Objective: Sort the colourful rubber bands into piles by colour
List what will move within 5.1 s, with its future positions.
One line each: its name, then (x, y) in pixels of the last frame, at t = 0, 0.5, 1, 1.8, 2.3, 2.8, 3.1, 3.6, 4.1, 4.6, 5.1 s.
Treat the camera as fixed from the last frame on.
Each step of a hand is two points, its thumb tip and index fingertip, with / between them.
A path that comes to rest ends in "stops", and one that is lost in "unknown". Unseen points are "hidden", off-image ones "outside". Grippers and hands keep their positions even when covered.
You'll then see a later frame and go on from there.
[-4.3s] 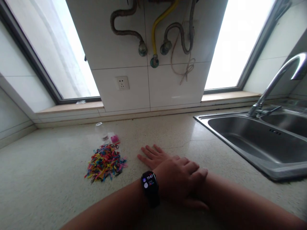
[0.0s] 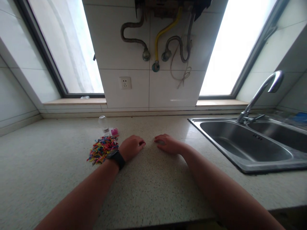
black rubber band: hidden hidden hidden hidden hidden (149, 142) (152, 142) (156, 146) stops
left hand: (146, 145)/(146, 146) (160, 161)/(161, 161) (128, 130)/(128, 130) (116, 138)/(115, 138) (136, 137)/(137, 138) (148, 144)/(149, 144) (147, 145)/(151, 144) (144, 145)/(146, 144) (152, 155)/(150, 154) (120, 133)/(120, 133) (116, 136)/(115, 137)
right hand: (158, 147)/(154, 142) (157, 145)/(154, 142) (158, 145)/(154, 141) (158, 146)/(154, 142) (157, 146)/(154, 142) (153, 143)/(151, 143) (155, 142)/(154, 143) (158, 143)/(160, 145) stops

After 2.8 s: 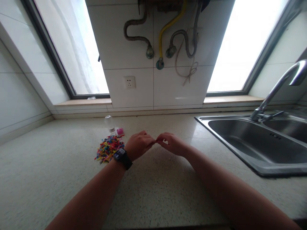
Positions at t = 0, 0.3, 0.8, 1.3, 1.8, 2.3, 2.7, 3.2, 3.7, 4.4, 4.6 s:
black rubber band: (155, 142) (158, 142) (162, 145) stops
red rubber band: hidden hidden hidden hidden hidden hidden hidden hidden hidden (143, 149) (145, 161)
left hand: (154, 144)/(155, 144) (153, 145)/(157, 143) (150, 144)/(152, 144) (159, 155)/(156, 154) (125, 133)/(126, 133) (122, 135)/(121, 136) (122, 135)/(121, 135) (122, 132)/(121, 133) (122, 131)/(121, 133) (143, 149)/(143, 149) (147, 162)/(148, 160)
right hand: (159, 143)/(157, 143) (161, 142)/(160, 143) (164, 143)/(166, 144) stops

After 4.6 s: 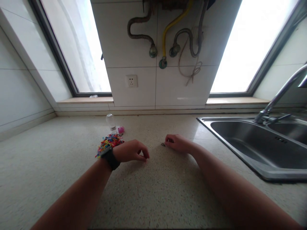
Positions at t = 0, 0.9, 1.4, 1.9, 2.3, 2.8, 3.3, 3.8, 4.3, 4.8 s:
red rubber band: (145, 160) (139, 162) stops
pink rubber band: hidden hidden (128, 151) (128, 151) (128, 151) (130, 150) (132, 148) (156, 156) (153, 160) (153, 161)
left hand: (148, 162)/(149, 160) (142, 157)/(145, 156) (136, 141)/(136, 142) (128, 135)/(127, 136) (127, 134)/(126, 135) (126, 134)/(126, 135) (127, 135)/(126, 135) (129, 136)/(128, 136) (129, 136)/(129, 137) (139, 151)/(138, 149)
right hand: (166, 144)/(167, 144) (166, 144)/(167, 144) (166, 143)/(167, 144) (165, 141)/(166, 143) (156, 142)/(155, 143) (131, 150)/(133, 149) (134, 148)/(136, 148) (158, 156)/(159, 157) (157, 159)/(156, 159) (155, 162)/(155, 161)

